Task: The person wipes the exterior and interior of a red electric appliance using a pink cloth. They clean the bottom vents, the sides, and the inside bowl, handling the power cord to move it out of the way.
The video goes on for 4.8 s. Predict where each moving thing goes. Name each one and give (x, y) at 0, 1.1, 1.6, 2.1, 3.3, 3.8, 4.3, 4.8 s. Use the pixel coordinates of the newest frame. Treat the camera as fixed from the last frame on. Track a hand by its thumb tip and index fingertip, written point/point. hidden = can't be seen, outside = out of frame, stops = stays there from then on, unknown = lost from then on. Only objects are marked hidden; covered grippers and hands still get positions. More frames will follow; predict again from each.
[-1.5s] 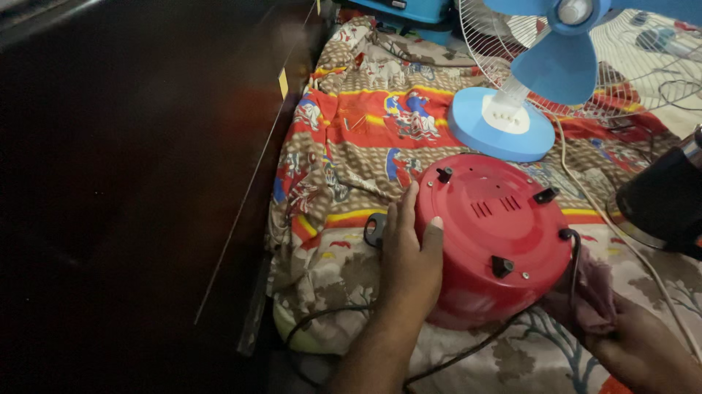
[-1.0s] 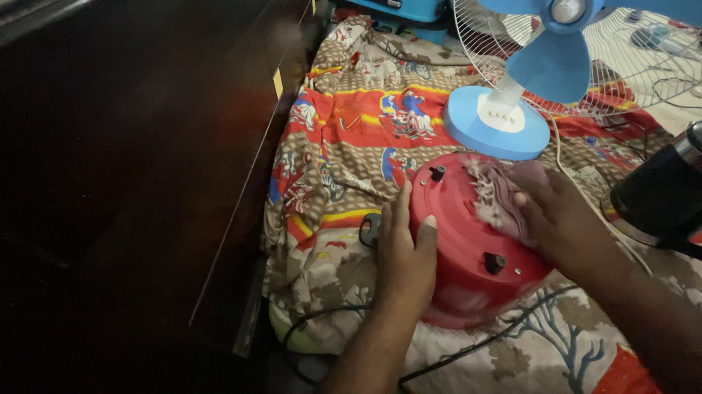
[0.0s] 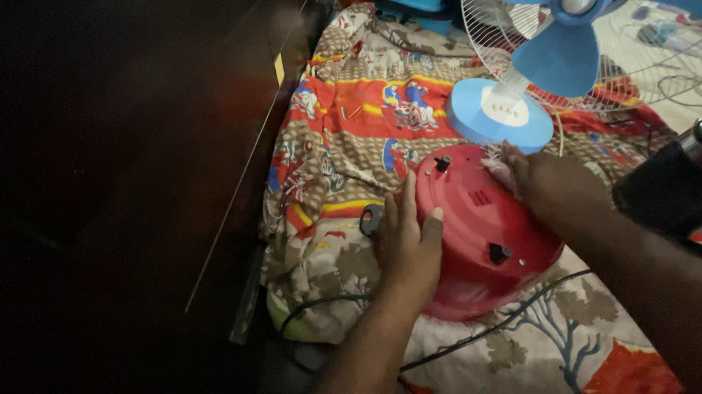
pink fringed cloth: (501, 167) (479, 181) (465, 171) (468, 177) (465, 171) (474, 172) (473, 182) (459, 163)
right hand: (499, 175)/(515, 167) (484, 186)/(478, 150) (465, 178)/(464, 148) (453, 188)/(455, 155) (465, 173)/(464, 142) (474, 189)/(475, 154) (471, 202)/(465, 161) (467, 167)/(475, 157)

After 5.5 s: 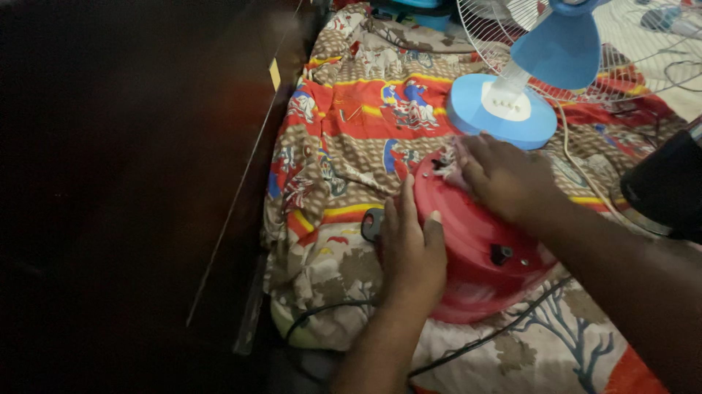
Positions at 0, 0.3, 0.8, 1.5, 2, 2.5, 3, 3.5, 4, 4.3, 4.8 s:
pink fringed cloth: (457, 163) (489, 158) (512, 165) (515, 169) (459, 159) (463, 182) (459, 176) (458, 187) (451, 174) (455, 180) (454, 182)
right hand: (467, 164)/(466, 141) (497, 151)/(511, 172) (525, 173)/(539, 172) (524, 183)/(544, 176) (466, 151)/(462, 143) (474, 177)/(464, 151) (466, 163)/(465, 135) (471, 175)/(471, 152) (459, 170)/(464, 149) (467, 169)/(469, 144) (465, 180)/(470, 152)

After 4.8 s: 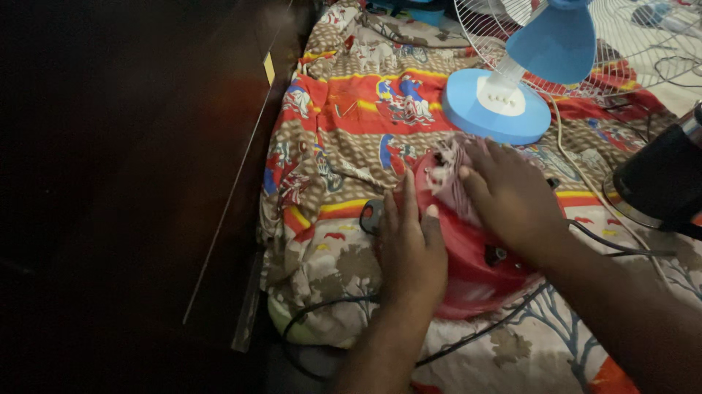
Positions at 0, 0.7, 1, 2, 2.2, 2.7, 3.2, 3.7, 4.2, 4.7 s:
pink fringed cloth: (456, 177) (458, 160) (458, 180) (462, 174) (458, 156) (467, 164) (458, 153) (447, 146) (438, 138) (413, 168)
left hand: (434, 210)/(405, 169) (435, 210)/(404, 169) (435, 212)/(405, 172) (437, 205)/(406, 168) (438, 206)/(410, 168) (442, 203)/(411, 163) (440, 205)/(410, 165) (440, 203)/(411, 165) (439, 201)/(403, 169) (359, 200)/(388, 180)
right hand: (467, 174)/(471, 147) (463, 157)/(468, 132) (455, 191)/(462, 157) (472, 184)/(474, 151) (468, 165)/(466, 140) (484, 171)/(481, 145) (469, 154)/(466, 138) (465, 145)/(453, 140) (447, 122)/(444, 138) (394, 219)/(392, 202)

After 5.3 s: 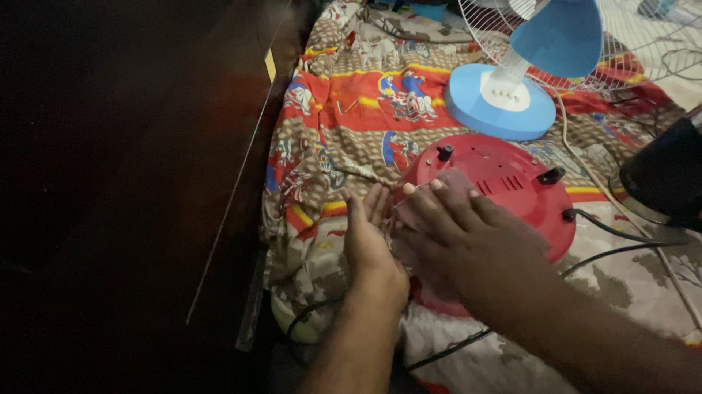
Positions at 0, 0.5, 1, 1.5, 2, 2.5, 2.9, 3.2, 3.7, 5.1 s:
pink fringed cloth: (450, 213) (424, 228) (461, 214) (471, 185) (486, 207) (531, 253) (536, 241) (530, 256) (481, 251) (441, 205)
left hand: (343, 196)/(380, 184) (358, 194)/(392, 177) (404, 190)/(409, 180) (446, 206)/(408, 180) (440, 198)/(399, 178) (440, 200)/(399, 174) (435, 202)/(400, 178) (435, 203)/(401, 178) (431, 197)/(400, 175) (399, 204)/(398, 184)
right hand: (443, 271)/(398, 225) (410, 227)/(382, 186) (472, 219)/(447, 193) (477, 184)/(467, 151) (501, 218)/(498, 189) (515, 303)/(529, 252) (539, 283)/(551, 237) (527, 299)/(541, 247) (483, 290)/(482, 241) (432, 254)/(433, 207)

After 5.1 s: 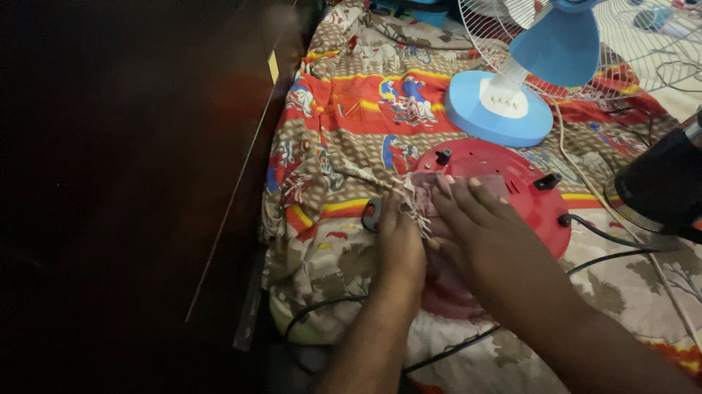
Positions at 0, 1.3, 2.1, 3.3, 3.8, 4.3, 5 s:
pink fringed cloth: (444, 202) (496, 211) (464, 177) (464, 172) (499, 210) (477, 183) (468, 175)
left hand: (401, 202)/(400, 182) (452, 204)/(400, 178) (456, 216)/(399, 177) (456, 211)/(401, 173) (452, 216)/(399, 176) (451, 205)/(405, 175) (448, 198)/(403, 172)
right hand: (434, 251)/(437, 205) (518, 247)/(513, 206) (475, 186)/(473, 146) (480, 170)/(477, 161) (501, 223)/(501, 189) (486, 187)/(480, 150) (478, 173)/(475, 142)

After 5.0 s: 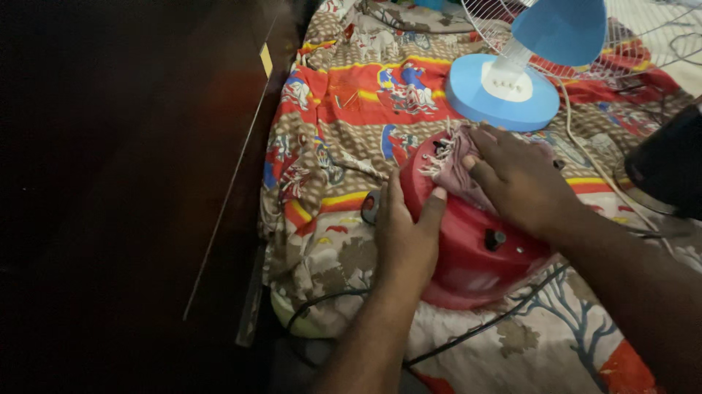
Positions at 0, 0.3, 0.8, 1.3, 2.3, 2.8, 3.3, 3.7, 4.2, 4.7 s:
pink fringed cloth: (463, 166) (476, 192) (460, 158) (472, 148) (539, 170) (581, 196) (586, 244) (597, 265) (673, 289) (585, 284)
right hand: (473, 163)/(470, 132) (484, 206)/(485, 156) (467, 143)/(466, 119) (472, 140)/(487, 102) (554, 175)/(545, 164) (601, 191)/(578, 201) (591, 250)/(598, 253) (604, 265)/(594, 268) (656, 276)/(645, 261) (542, 302)/(537, 284)

